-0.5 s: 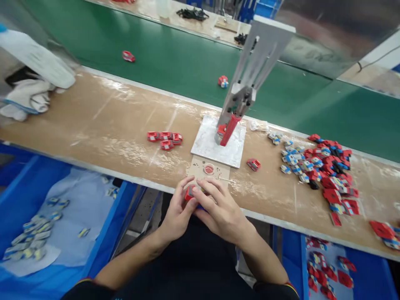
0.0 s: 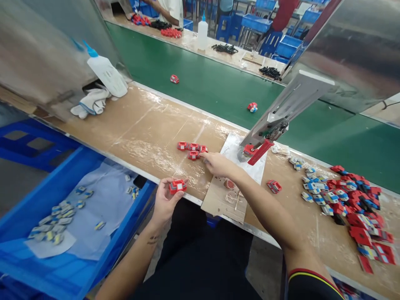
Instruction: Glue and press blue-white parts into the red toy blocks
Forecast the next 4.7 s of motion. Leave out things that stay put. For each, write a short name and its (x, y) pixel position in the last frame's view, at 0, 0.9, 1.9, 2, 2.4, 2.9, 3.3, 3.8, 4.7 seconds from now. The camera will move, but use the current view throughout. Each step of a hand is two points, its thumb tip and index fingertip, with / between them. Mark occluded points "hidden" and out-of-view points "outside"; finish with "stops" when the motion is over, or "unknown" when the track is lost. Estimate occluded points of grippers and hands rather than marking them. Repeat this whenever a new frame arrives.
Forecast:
red toy block: (177, 187) (204, 185) (215, 196) (215, 196) (218, 203) (218, 208) (216, 208) (215, 208) (216, 202)
cotton swab: (235, 199) (235, 199) (234, 196) (231, 196) (243, 204) (228, 205) (230, 206) (231, 204) (237, 198)
left hand: (183, 190)/(173, 182) (199, 182)/(203, 175) (222, 204)/(220, 194) (222, 204)/(220, 194) (222, 210)/(225, 198) (224, 216)/(229, 202) (221, 212)/(226, 200) (221, 210)/(226, 200) (221, 211)/(218, 199)
right hand: (208, 163)/(197, 156) (243, 204)/(242, 199) (235, 198)/(231, 200) (235, 197)/(231, 200) (252, 204)/(256, 210) (233, 205)/(237, 209) (235, 206)/(238, 211) (235, 206)/(237, 211) (241, 199)/(242, 203)

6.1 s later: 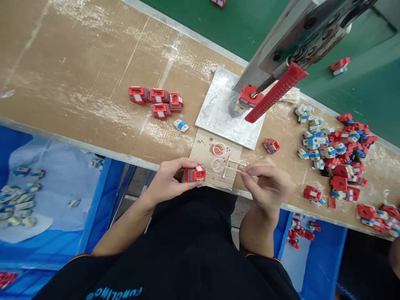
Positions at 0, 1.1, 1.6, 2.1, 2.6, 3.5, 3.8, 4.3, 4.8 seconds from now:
red toy block: (195, 173) (201, 178) (192, 172) (186, 168) (180, 166) (238, 179) (241, 181) (237, 181) (234, 221)
cotton swab: (234, 169) (211, 179) (222, 167) stops
blue-white toy part: hidden hidden hidden hidden (304, 156) (275, 189) (271, 194) (258, 194) (244, 223)
left hand: (203, 184)/(198, 170) (207, 192)/(206, 173) (198, 182)/(194, 167) (193, 174)/(184, 159) (183, 169)/(178, 155) (241, 190)/(239, 166) (242, 193)/(246, 170) (236, 189)/(245, 172) (245, 236)/(248, 218)
right hand: (236, 170)/(238, 179) (216, 181)/(221, 191) (226, 173)/(226, 167) (272, 147)/(280, 137) (297, 154)/(300, 153) (270, 201)/(269, 180) (262, 201)/(272, 189) (251, 192)/(264, 193) (272, 248)/(238, 231)

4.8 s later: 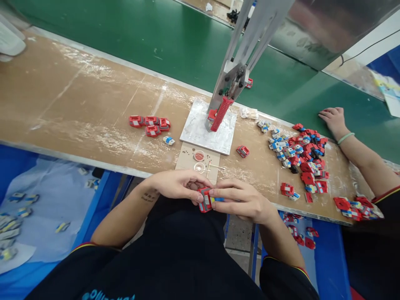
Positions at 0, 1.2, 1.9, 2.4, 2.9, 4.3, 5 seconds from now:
red toy block: (204, 200) (164, 151) (175, 133) (207, 139) (234, 106) outside (198, 116)
blue-white toy part: (212, 200) (158, 159) (174, 142) (203, 147) (213, 130) (264, 16) (197, 124)
red block with blue-white insert: (212, 116) (212, 116) (212, 116) (212, 116) hidden (257, 106) hidden
red toy block: (249, 83) (259, 88) (255, 140) stops
red-handled press lever: (221, 113) (221, 113) (221, 113) (221, 113) (261, 60) outside outside
left hand: (210, 206)/(217, 200) (158, 153)/(161, 143) (180, 147)/(174, 129) (201, 156)/(216, 140) (218, 163)/(234, 106) (267, 47)/outside (200, 131)/(199, 112)
right hand: (229, 213)/(208, 209) (255, 88)/(257, 87) (244, 131)/(248, 118) (212, 122)/(213, 115) (210, 121)/(212, 113) (254, 99)/(258, 97) outside

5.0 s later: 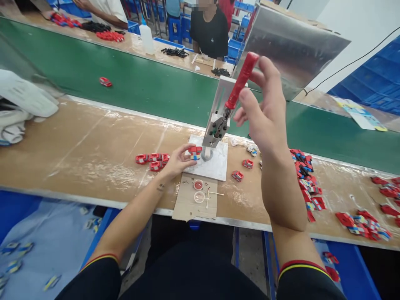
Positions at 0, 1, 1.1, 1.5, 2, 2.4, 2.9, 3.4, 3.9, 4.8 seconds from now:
red toy block: (195, 151) (210, 150) (211, 150) (210, 151) (211, 151) (210, 151) (212, 151) (212, 150) (210, 151) (205, 151)
red-handled press lever: (242, 81) (216, 153) (216, 156) (215, 157) (214, 156) (213, 156) (218, 151) (215, 152) stops
left hand: (198, 164)/(196, 147) (210, 156)/(207, 149) (210, 155)/(207, 149) (208, 156)/(209, 151) (210, 157)/(210, 152) (213, 157)/(212, 147) (213, 158)/(214, 147) (212, 156)/(213, 146) (211, 157)/(213, 147) (207, 155)/(212, 148)
right hand: (240, 94)/(254, 54) (227, 166)/(215, 164) (219, 171)/(216, 165) (206, 166)/(216, 159) (205, 167)/(220, 159) (208, 164)/(223, 161) (222, 154)/(229, 156) (215, 160)/(226, 160) (206, 161)/(217, 163) (243, 188)/(244, 189)

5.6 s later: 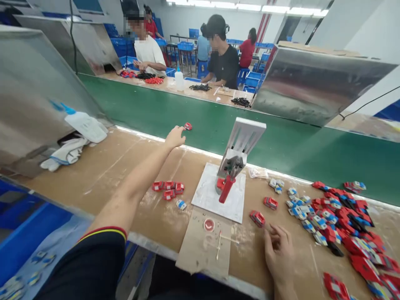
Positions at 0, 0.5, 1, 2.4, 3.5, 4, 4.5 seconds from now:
cotton swab: (212, 246) (212, 246) (212, 246) (212, 246) (214, 246) (200, 264) (203, 261)
red toy block: (257, 218) (257, 218) (267, 211) (154, 208) stops
red toy block: (188, 127) (199, 128) (149, 224) (158, 254) (181, 251) (187, 259) (183, 258)
left hand: (184, 137)/(187, 132) (208, 125)/(198, 128) (143, 224)/(150, 211) (173, 261)/(169, 237) (195, 262)/(189, 249) (199, 276)/(189, 261) (197, 271)/(187, 258)
right hand: (263, 231)/(266, 224) (267, 228)/(266, 224) (263, 214)/(265, 206) (225, 256)/(229, 243) (218, 249)/(217, 251) (206, 267)/(210, 270) (209, 267)/(210, 270)

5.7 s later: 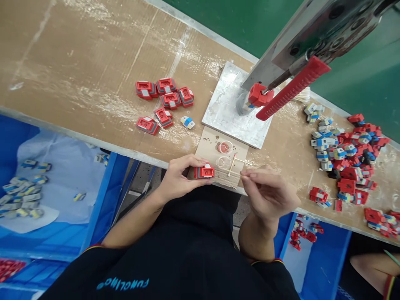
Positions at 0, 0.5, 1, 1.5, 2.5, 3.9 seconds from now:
cotton swab: (231, 172) (214, 179) (219, 182) (226, 167) stops
blue-white toy part: (188, 122) (188, 122) (188, 122) (188, 122) (238, 212) (229, 211)
red toy block: (204, 172) (206, 175) (203, 175) (191, 166) (191, 177) (222, 191)
left hand: (214, 184)/(206, 171) (214, 189)/(208, 173) (212, 185)/(205, 174) (200, 176)/(193, 162) (201, 193)/(196, 163) (229, 213)/(234, 187)
right hand: (238, 173)/(240, 180) (224, 181)/(225, 187) (227, 181)/(229, 191) (231, 171)/(230, 170) (234, 214)/(231, 185) (229, 209)/(227, 199)

